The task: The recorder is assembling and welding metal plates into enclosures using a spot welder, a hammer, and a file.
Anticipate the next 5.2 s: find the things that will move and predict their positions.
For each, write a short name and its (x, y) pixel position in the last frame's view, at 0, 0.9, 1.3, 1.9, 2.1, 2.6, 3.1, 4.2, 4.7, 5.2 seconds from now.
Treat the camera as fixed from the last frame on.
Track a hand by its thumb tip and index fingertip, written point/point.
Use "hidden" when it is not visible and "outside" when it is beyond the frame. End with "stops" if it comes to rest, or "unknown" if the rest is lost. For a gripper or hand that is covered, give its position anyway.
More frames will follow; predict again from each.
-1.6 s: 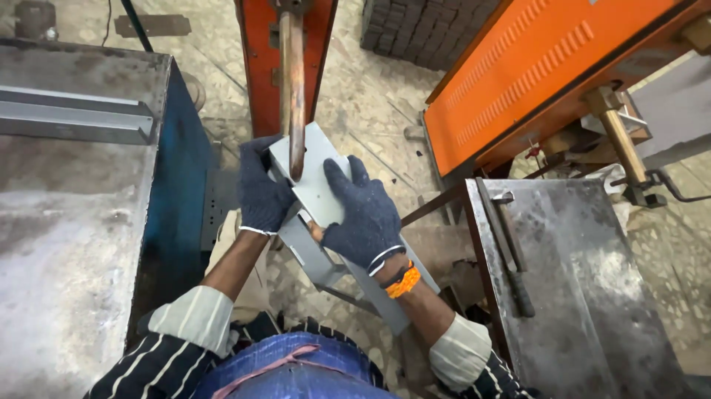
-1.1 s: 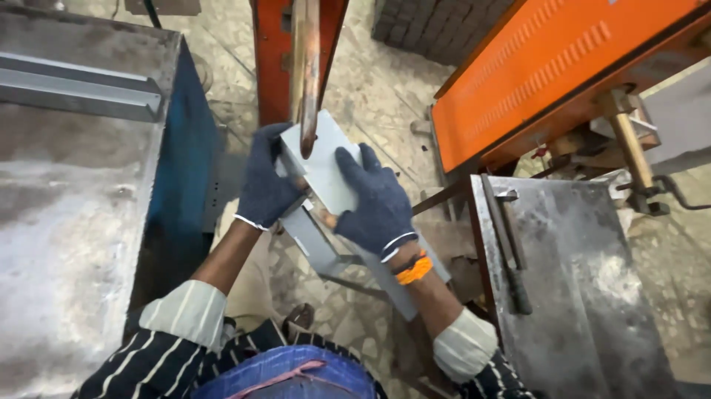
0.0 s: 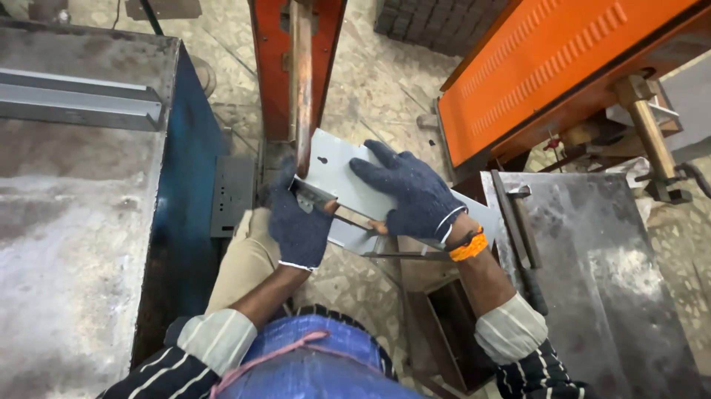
grey sheet-metal enclosure frame: (389, 208) (381, 222) (372, 237) (352, 275) (359, 303) (374, 317) (370, 267) (295, 253) (342, 279) (237, 273)
small flat metal strip: hidden hidden hidden hidden hidden (277, 233) (285, 195) hidden hidden hidden
left hand: (340, 199)/(292, 163) (341, 195)/(298, 157) (335, 204)/(303, 157) (317, 231)/(301, 176) (311, 249)/(302, 203) (266, 246)/(264, 246) (278, 209)/(280, 214) (358, 269)/(373, 242) (310, 264)/(319, 234) (340, 283)/(356, 261)
right hand: (376, 228)/(353, 163) (366, 235)/(359, 166) (356, 243)/(365, 166) (323, 258)/(362, 180) (327, 279)/(358, 204) (335, 305)/(369, 216) (457, 320)/(498, 216) (351, 279)/(353, 276) (371, 294)/(385, 277) (327, 282)/(322, 271)

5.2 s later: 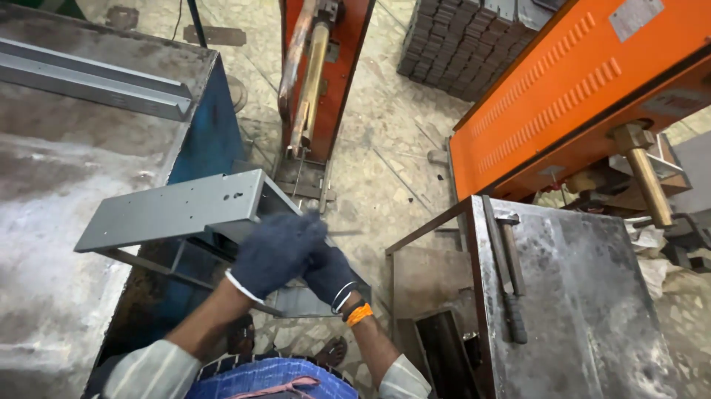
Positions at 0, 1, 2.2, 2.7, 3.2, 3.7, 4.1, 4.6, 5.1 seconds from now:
grey sheet-metal enclosure frame: (217, 233) (233, 298) (240, 204) (249, 192) (251, 202) (245, 215) (253, 208) stops
small flat metal strip: hidden (264, 207) (245, 118) (248, 112) (248, 133) (266, 192) (333, 150) (313, 158) (310, 160)
left hand: (307, 249)/(322, 227) (249, 211)/(250, 232) (230, 121)/(229, 141) (233, 117)/(238, 139) (232, 142)/(242, 160) (249, 196)/(255, 177) (265, 160)/(261, 137) stops
right hand: (301, 263)/(299, 253) (317, 279)/(317, 255) (274, 197)/(321, 135) (279, 184)/(315, 130) (283, 195)/(325, 141) (274, 194)/(277, 187) (347, 163)/(345, 150) (326, 157)/(317, 134) (322, 136)/(309, 127)

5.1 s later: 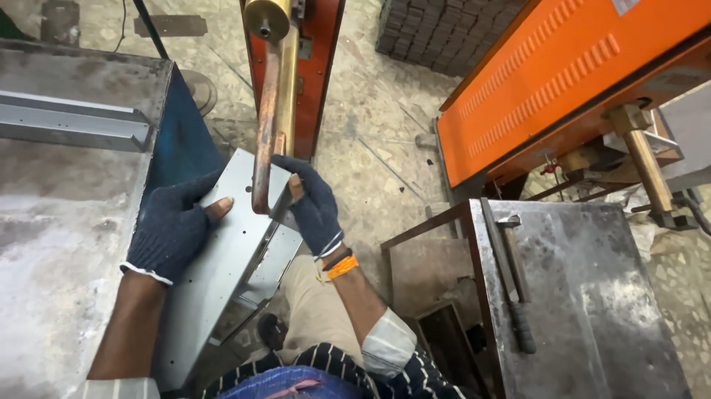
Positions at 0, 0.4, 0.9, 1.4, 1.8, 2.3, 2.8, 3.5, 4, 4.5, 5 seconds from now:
grey sheet-metal enclosure frame: (219, 264) (215, 270) (215, 275) (219, 276) (219, 278) (216, 281) (217, 277) (219, 272) (223, 269) (221, 267) (224, 258)
small flat metal strip: (283, 202) (282, 205) (279, 213) (281, 213) (279, 213) (277, 217) (278, 212) (283, 208) (284, 206) (287, 207) (292, 204)
left hand: (229, 204)/(221, 179) (227, 203)/(221, 180) (220, 208)/(216, 188) (222, 208)/(217, 192) (223, 211)/(222, 193) (221, 211)/(218, 196) (222, 206)/(216, 190) (224, 203)/(217, 188) (227, 199)/(220, 184) (228, 197)/(219, 179) (236, 188)/(231, 176)
right hand: (294, 174)/(279, 161) (290, 180)/(279, 165) (284, 187)/(277, 174) (288, 190)/(278, 176) (286, 187)/(279, 176) (280, 231)/(278, 180) (252, 220)/(283, 180) (254, 217)/(287, 178) (262, 212)/(290, 175) (264, 216)/(292, 176) (268, 202)/(299, 170)

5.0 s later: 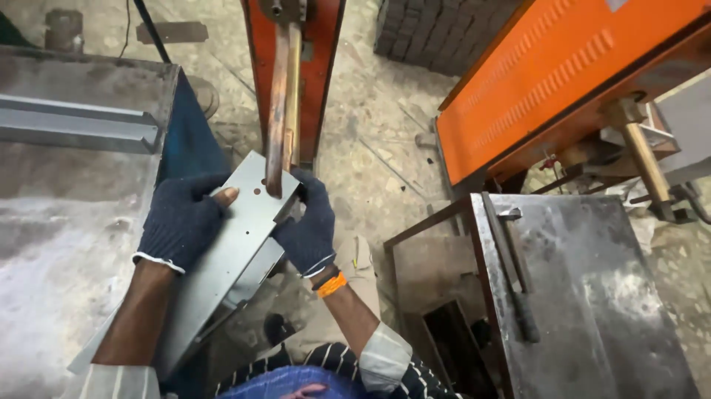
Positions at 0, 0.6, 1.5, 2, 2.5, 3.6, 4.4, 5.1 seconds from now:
grey sheet-metal enclosure frame: (222, 260) (214, 251) (172, 259) (189, 291) (214, 328) (288, 361) (435, 389) outside
small flat metal strip: (289, 206) (291, 203) (278, 231) (304, 237) (312, 244) (382, 295) (353, 228) (450, 230)
left hand: (234, 192)/(228, 179) (238, 179)/(235, 167) (230, 181)/(219, 173) (227, 189)/(212, 209) (229, 211)/(215, 223) (383, 311)/(374, 314) (353, 220)/(355, 226) (455, 234)/(455, 242)
right hand: (265, 205)/(296, 173) (266, 207)/(302, 171) (282, 250)/(289, 199) (314, 225)/(313, 212) (325, 235)/(321, 227) (417, 383)/(400, 363) (447, 386)/(461, 392) (651, 364)/(673, 387)

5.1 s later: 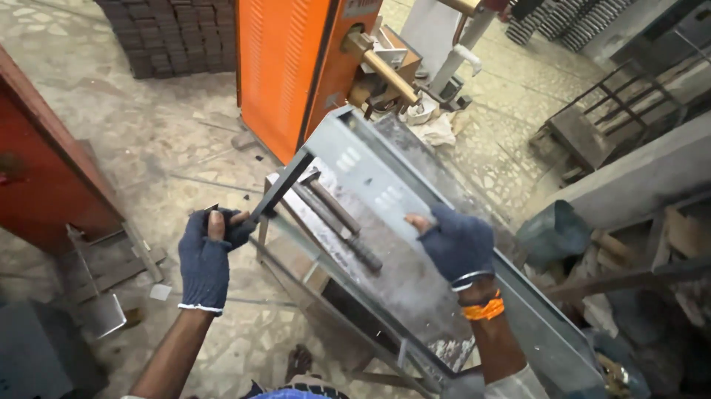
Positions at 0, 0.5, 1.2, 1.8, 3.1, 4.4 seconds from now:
grey sheet-metal enclosure frame: (411, 255) (459, 202) (485, 188) (487, 181) (448, 137) (448, 137)
small flat metal strip: (211, 211) (273, 214) (300, 220) (303, 234) hidden hidden
long flat file with black handle: (333, 225) (333, 225) (333, 225) (333, 225) (230, 227) outside
left hand: (214, 212)/(230, 217) (275, 215)/(288, 227) (304, 220)/(310, 231) (312, 232)/(313, 243) (14, 361)/(59, 363) outside
right hand: (409, 216)/(431, 223) (437, 157)/(452, 157) (466, 153)/(478, 139) (440, 151)/(458, 122) (268, 277)/(267, 271) (80, 330)/(50, 301)

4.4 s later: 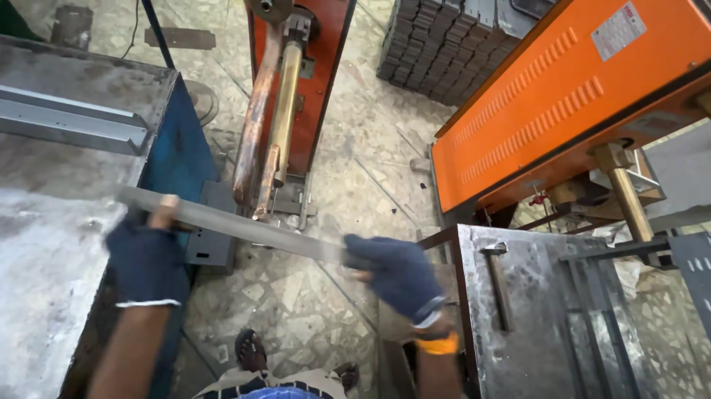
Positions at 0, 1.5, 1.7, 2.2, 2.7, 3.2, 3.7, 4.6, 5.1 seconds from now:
small flat metal strip: hidden hidden hidden hidden hidden (308, 233) (410, 278) (406, 273) (367, 259)
long flat file with black handle: (261, 232) (223, 214) (227, 213) (220, 203) (195, 209) (406, 269) (494, 291) stops
left hand: (168, 198)/(163, 204) (145, 192)/(143, 198) (125, 182)/(127, 189) (126, 172)/(129, 185) (168, 196)/(163, 204) (323, 247)/(328, 251) (425, 281)/(420, 297) (414, 254)/(424, 269) (367, 239)/(393, 251)
right hand: (347, 272)/(345, 240) (320, 234)/(303, 212) (337, 238)/(320, 213) (315, 238)/(300, 214) (302, 242)/(279, 215) (438, 328)/(447, 306) (495, 341)/(503, 333) (448, 268)/(449, 260) (390, 265)/(360, 253)

